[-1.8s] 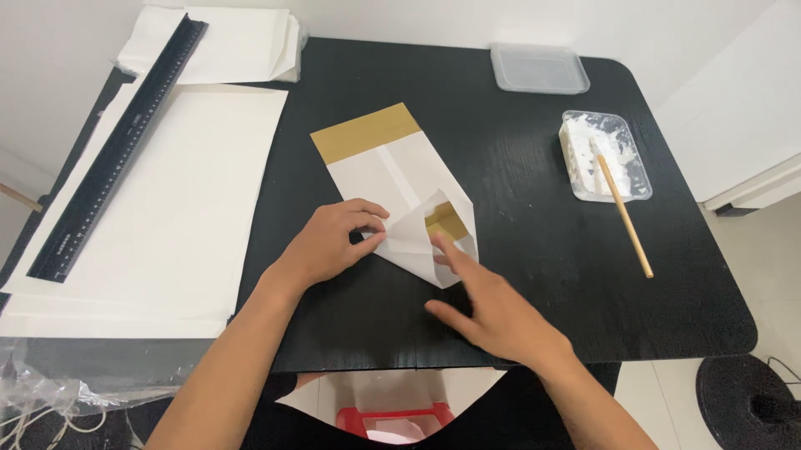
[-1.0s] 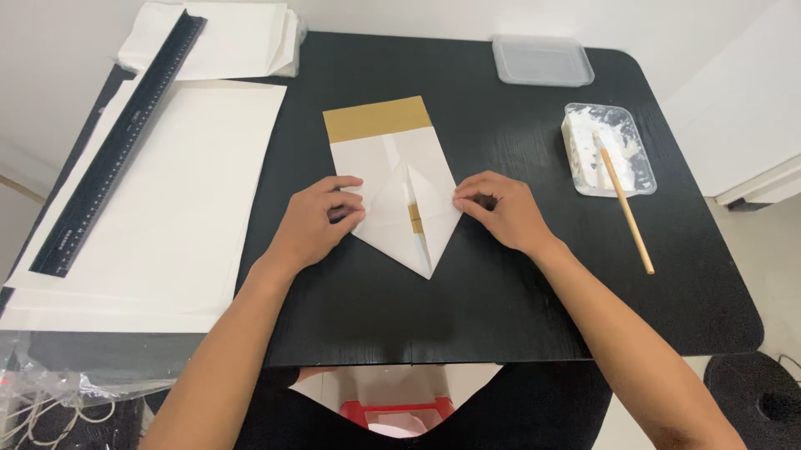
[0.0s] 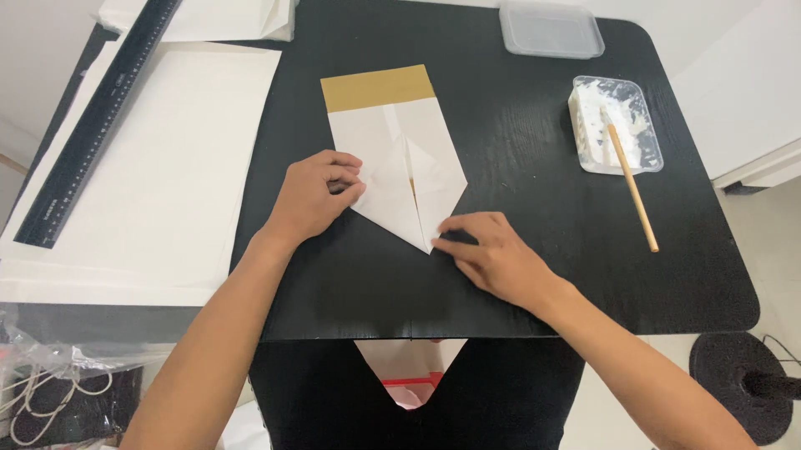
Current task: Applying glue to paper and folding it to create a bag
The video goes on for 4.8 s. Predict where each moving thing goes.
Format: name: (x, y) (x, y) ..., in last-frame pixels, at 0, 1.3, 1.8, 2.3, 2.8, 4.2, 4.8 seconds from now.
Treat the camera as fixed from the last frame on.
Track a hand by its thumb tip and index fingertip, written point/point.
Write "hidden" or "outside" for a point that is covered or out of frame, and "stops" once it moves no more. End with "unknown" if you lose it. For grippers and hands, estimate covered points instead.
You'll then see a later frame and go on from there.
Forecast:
right hand: (458, 253)/(438, 246) (415, 285)/(417, 248) (463, 223)/(448, 198) (450, 159)/(445, 148) (405, 207)/(415, 164) (392, 212)/(415, 149) (392, 211)/(403, 170)

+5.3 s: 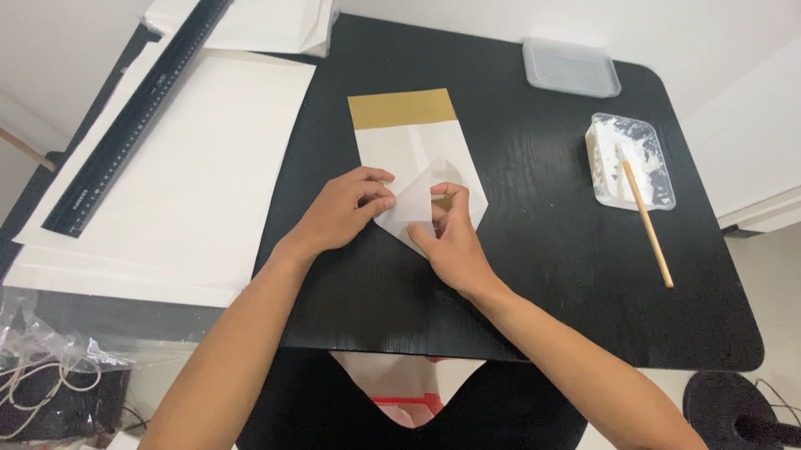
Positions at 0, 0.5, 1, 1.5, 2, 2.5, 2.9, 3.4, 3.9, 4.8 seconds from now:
left hand: (391, 199)/(393, 204) (387, 203)/(390, 199) (383, 200)/(382, 197) (386, 189)/(392, 194) (397, 200)/(398, 199) (397, 206)/(397, 200) (399, 206)/(398, 201) (398, 204)/(398, 201) (387, 209)/(391, 202) (374, 193)/(371, 195)
right hand: (416, 230)/(430, 198) (472, 207)/(497, 149) (477, 198)/(471, 192) (431, 233)/(432, 192) (392, 233)/(387, 200) (396, 230)/(390, 202) (396, 231)/(391, 210) (418, 244)/(433, 193) (451, 249)/(480, 163) (479, 204)/(471, 195)

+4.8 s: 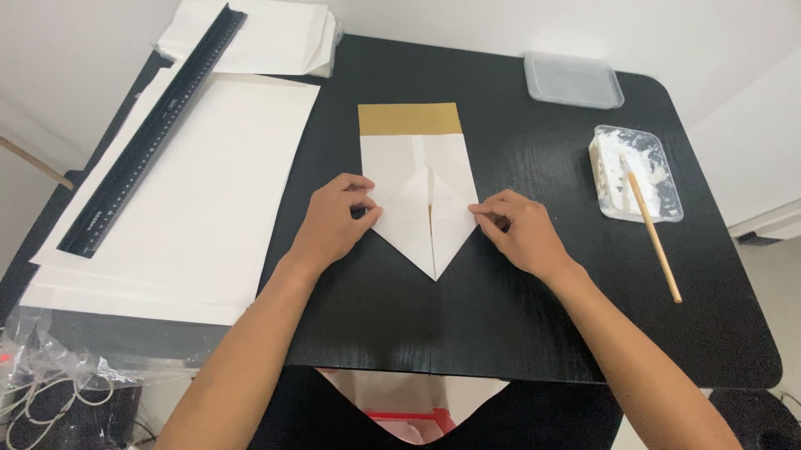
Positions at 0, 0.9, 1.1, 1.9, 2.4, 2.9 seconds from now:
left hand: (377, 210)/(374, 212) (378, 216)/(380, 214) (377, 214)/(380, 213) (379, 219)/(382, 216) (396, 203)/(397, 205) (397, 206)/(400, 209)
right hand: (482, 219)/(474, 210) (387, 221)/(391, 212) (387, 217)/(392, 212) (394, 202)/(401, 202) (424, 257)/(434, 226) (407, 249)/(432, 226)

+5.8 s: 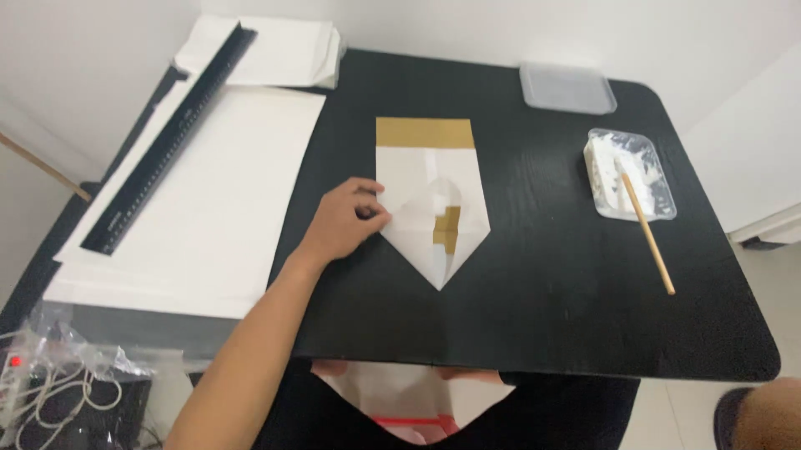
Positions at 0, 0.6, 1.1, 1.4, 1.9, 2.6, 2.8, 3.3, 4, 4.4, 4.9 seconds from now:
left hand: (387, 216)/(384, 213) (384, 217)/(381, 217) (382, 216)/(379, 217) (385, 214)/(385, 207) (385, 209)/(385, 206) (389, 218)/(388, 215) (388, 217)/(389, 215) (388, 219)/(390, 216) (394, 227)/(389, 224) (481, 199)/(474, 202) (464, 203)/(464, 195)
right hand: (736, 23)/(695, 27) (476, 220)/(475, 212) (475, 224)/(473, 218) (476, 226)/(475, 217) (480, 224)/(477, 221) (398, 214)/(402, 206) (407, 205)/(412, 199) (432, 178)/(434, 174) (484, 224)/(481, 220) stops

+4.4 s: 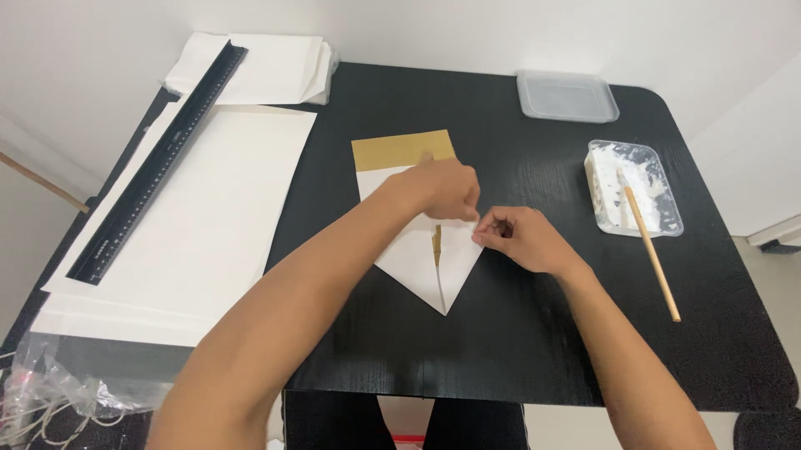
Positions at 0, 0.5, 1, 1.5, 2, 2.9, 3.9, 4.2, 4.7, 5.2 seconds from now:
left hand: (474, 215)/(467, 217) (455, 220)/(456, 211) (437, 205)/(449, 186) (429, 191)/(433, 173) (444, 177)/(427, 195) (420, 204)/(428, 202) (426, 203)/(432, 198) (428, 202)/(433, 195) (430, 199)/(436, 194) (406, 213)/(413, 209)
right hand: (478, 241)/(477, 236) (477, 240)/(476, 239) (477, 239)/(476, 237) (478, 238)/(475, 237) (482, 228)/(479, 218) (432, 202)/(435, 191) (446, 207)/(440, 201) (442, 203)/(438, 197) (438, 201)/(436, 196) (438, 198)/(436, 195)

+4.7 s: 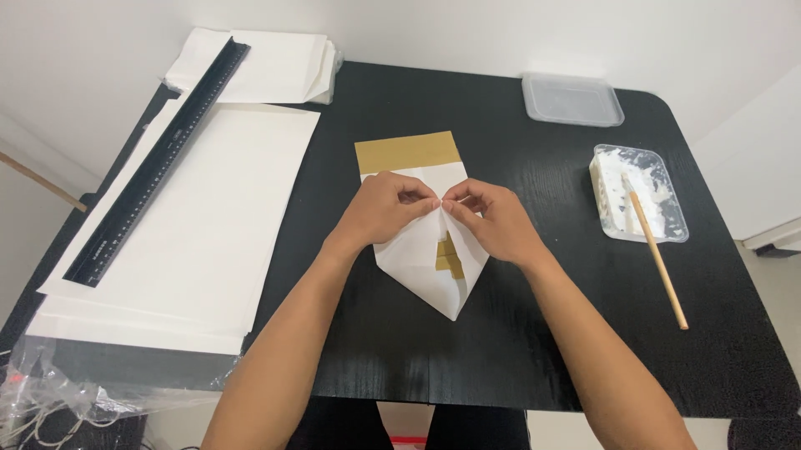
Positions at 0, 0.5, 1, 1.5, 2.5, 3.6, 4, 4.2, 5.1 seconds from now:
left hand: (437, 204)/(442, 199) (412, 218)/(419, 213) (390, 237)/(395, 227) (391, 229)/(393, 227) (408, 297)/(414, 300) (382, 251)/(386, 247) (380, 248)/(385, 244) (379, 242)/(383, 234) (383, 244)/(384, 243)
right hand: (444, 206)/(442, 201) (444, 203)/(442, 199) (480, 228)/(478, 223) (483, 237)/(480, 232) (479, 241)/(478, 240) (490, 274)/(476, 261) (475, 310)/(451, 301) (472, 308)/(451, 303) (395, 242)/(396, 230)

